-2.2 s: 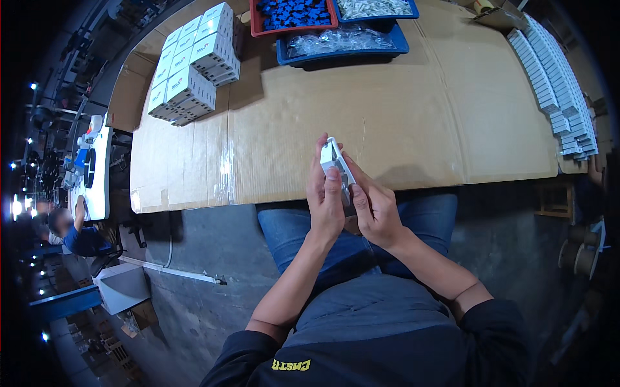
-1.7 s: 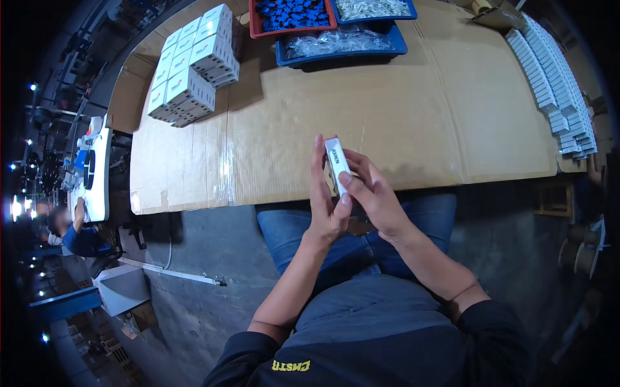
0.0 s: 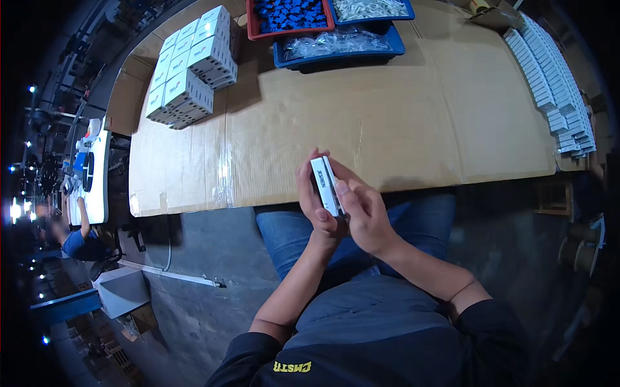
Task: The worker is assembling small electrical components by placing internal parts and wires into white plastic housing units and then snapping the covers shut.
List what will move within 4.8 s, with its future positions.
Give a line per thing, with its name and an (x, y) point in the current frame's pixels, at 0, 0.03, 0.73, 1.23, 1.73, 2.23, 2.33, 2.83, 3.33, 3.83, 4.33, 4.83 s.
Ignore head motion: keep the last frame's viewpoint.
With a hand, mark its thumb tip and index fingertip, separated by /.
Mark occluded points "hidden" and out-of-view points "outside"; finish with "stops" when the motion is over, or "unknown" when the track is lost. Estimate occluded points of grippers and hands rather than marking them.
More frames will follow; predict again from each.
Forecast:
white plastic housing base: (325, 187) (323, 184) (351, 189) (356, 181) (328, 148) (328, 144) stops
white square housing cover: (335, 185) (334, 182) (363, 181) (397, 148) (385, 130) (379, 144) stops
small clear plastic bag: hidden hidden hidden hidden hidden hidden hidden hidden hidden (372, 57) (380, 150) (370, 157)
left hand: (331, 214)/(314, 150) (335, 211)/(310, 146) (334, 167)/(365, 167) (328, 163)/(366, 161) (335, 167)/(305, 127) (329, 166)/(304, 129) (329, 167)/(305, 129) (330, 167)/(306, 133) (332, 165)/(307, 132) (317, 160)/(295, 137) (379, 157)/(375, 151) (368, 167)/(363, 163)
right hand: (344, 184)/(330, 164) (344, 181)/(330, 162) (354, 210)/(354, 158) (409, 159)/(386, 125) (373, 150)/(385, 139) (382, 166)/(383, 161) (382, 168)/(382, 163) (393, 66)/(393, 60) (384, 48)/(384, 47) (389, 60)/(385, 55) (384, 157)/(382, 152) (380, 165)/(380, 157)

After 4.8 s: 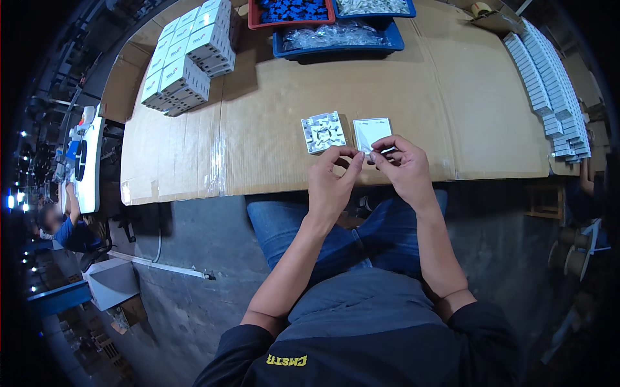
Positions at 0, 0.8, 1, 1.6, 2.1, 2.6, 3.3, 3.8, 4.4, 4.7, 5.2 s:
small clear plastic bag: (364, 148) (359, 155) (358, 151) (362, 157) (359, 153) (361, 156) (357, 161) (359, 179) (357, 187) (353, 184) (340, 181)
left hand: (362, 158)/(357, 154) (359, 163)/(355, 160) (355, 161)/(354, 157) (359, 164)/(357, 160) (347, 155)/(354, 157) (348, 158)/(350, 153) (351, 178)/(354, 147) (354, 170)/(363, 174) (349, 161)/(367, 179) (346, 160)/(366, 174) (328, 156)/(353, 179)
right hand: (375, 157)/(374, 149) (368, 158)/(368, 150) (366, 164)/(366, 152) (371, 161)/(365, 153) (373, 158)/(368, 141) (374, 152)/(370, 145) (362, 162)/(358, 157) (372, 155)/(353, 151) (366, 161)/(339, 169) (379, 145)/(355, 154) (396, 17)/(395, 16)

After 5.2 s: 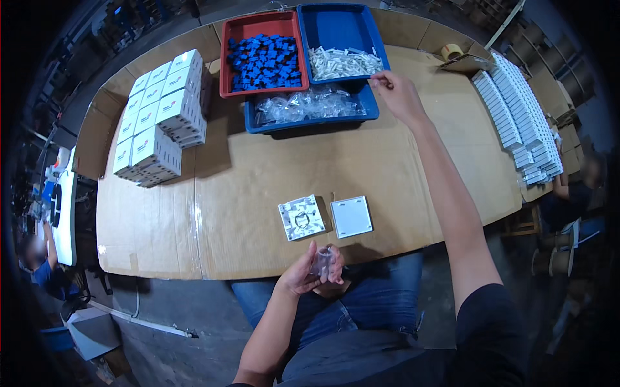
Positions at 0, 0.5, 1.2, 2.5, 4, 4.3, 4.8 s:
small clear plastic bag: (323, 262) (328, 266) (329, 266) hidden (337, 265) (337, 264) (336, 259)
left hand: (309, 239)/(335, 259) (319, 242)/(342, 265) (315, 244)/(341, 263) (337, 258)/(355, 268) (326, 247)/(351, 260) (327, 248)/(351, 262) (325, 244)/(349, 255)
right hand: (375, 81)/(373, 80) (378, 54)/(374, 51) (370, 57)/(369, 54) (338, 278)/(329, 273) (373, 67)/(373, 67) (351, 46)/(348, 43) (348, 50)/(347, 47)

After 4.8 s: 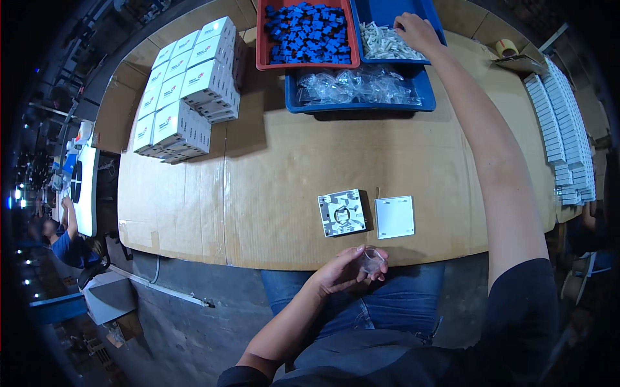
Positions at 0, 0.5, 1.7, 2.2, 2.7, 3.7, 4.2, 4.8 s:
small clear plastic bag: (370, 261) (370, 263) (374, 256) (377, 254) (382, 246) (383, 249) (380, 241) (379, 239)
small white wall plug: hidden (390, 29) (377, 249) hidden hidden hidden hidden hidden
small white wall plug: hidden hidden hidden hidden hidden (436, 18) (420, 195) (389, 228)
left hand: (361, 244)/(384, 259) (358, 244)/(383, 255) (368, 243)/(384, 248) (371, 238)/(389, 244) (372, 231)/(396, 237) (375, 237)/(401, 238) (368, 225)/(394, 230) (367, 223)/(389, 228)
right hand: (398, 29)/(397, 26) (391, 29)/(392, 27) (383, 253)/(380, 248) (378, 250)/(369, 250) (420, 138)/(417, 138) (445, 22)/(439, 22) (428, 194)/(421, 191) (395, 230)/(389, 219)

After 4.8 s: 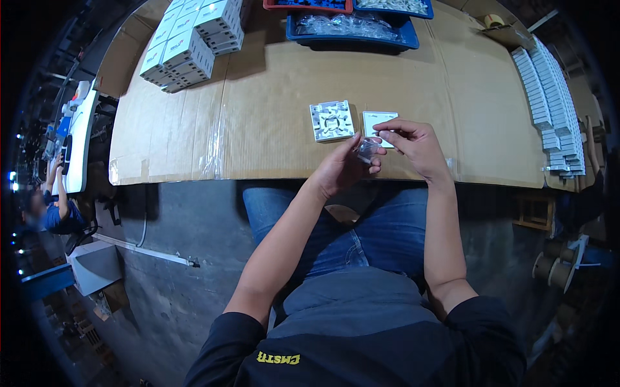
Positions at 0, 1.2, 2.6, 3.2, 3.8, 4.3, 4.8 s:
small white wall plug: hidden hidden hidden hidden (433, 4) (410, 123) (400, 116)
left hand: (355, 131)/(377, 140) (362, 141)/(379, 146) (363, 138)/(386, 149) (365, 139)/(387, 153) (360, 140)/(383, 150) (353, 134)/(377, 144) (356, 131)/(380, 140)
right hand: (383, 134)/(377, 125) (364, 146)/(362, 157) outside outside (442, 8)/outside (418, 125)/(411, 118) (407, 118)/(395, 111)

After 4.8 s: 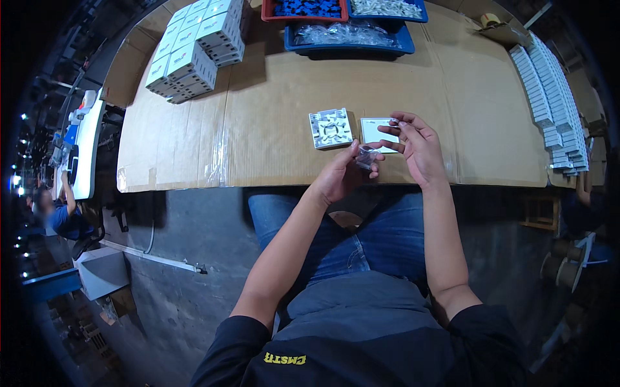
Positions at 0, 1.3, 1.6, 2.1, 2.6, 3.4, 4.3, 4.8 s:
small clear plastic bag: (365, 158) (368, 163) (367, 165) (364, 171) (365, 169) (367, 157) stops
small white wall plug: (396, 122) (367, 151) hidden hidden hidden hidden hidden hidden
left hand: (354, 139)/(379, 146) (358, 143)/(377, 155) (359, 149)/(375, 154) (358, 146)/(374, 159) (363, 149)/(374, 152) (359, 138)/(376, 149) (362, 143)/(385, 157) (363, 139)/(388, 152)
right hand: (403, 124)/(391, 118) (371, 155)/(370, 153) (368, 156)/(366, 163) (363, 161)/(362, 167) (365, 156)/(364, 163) (372, 151)/(368, 153) outside outside

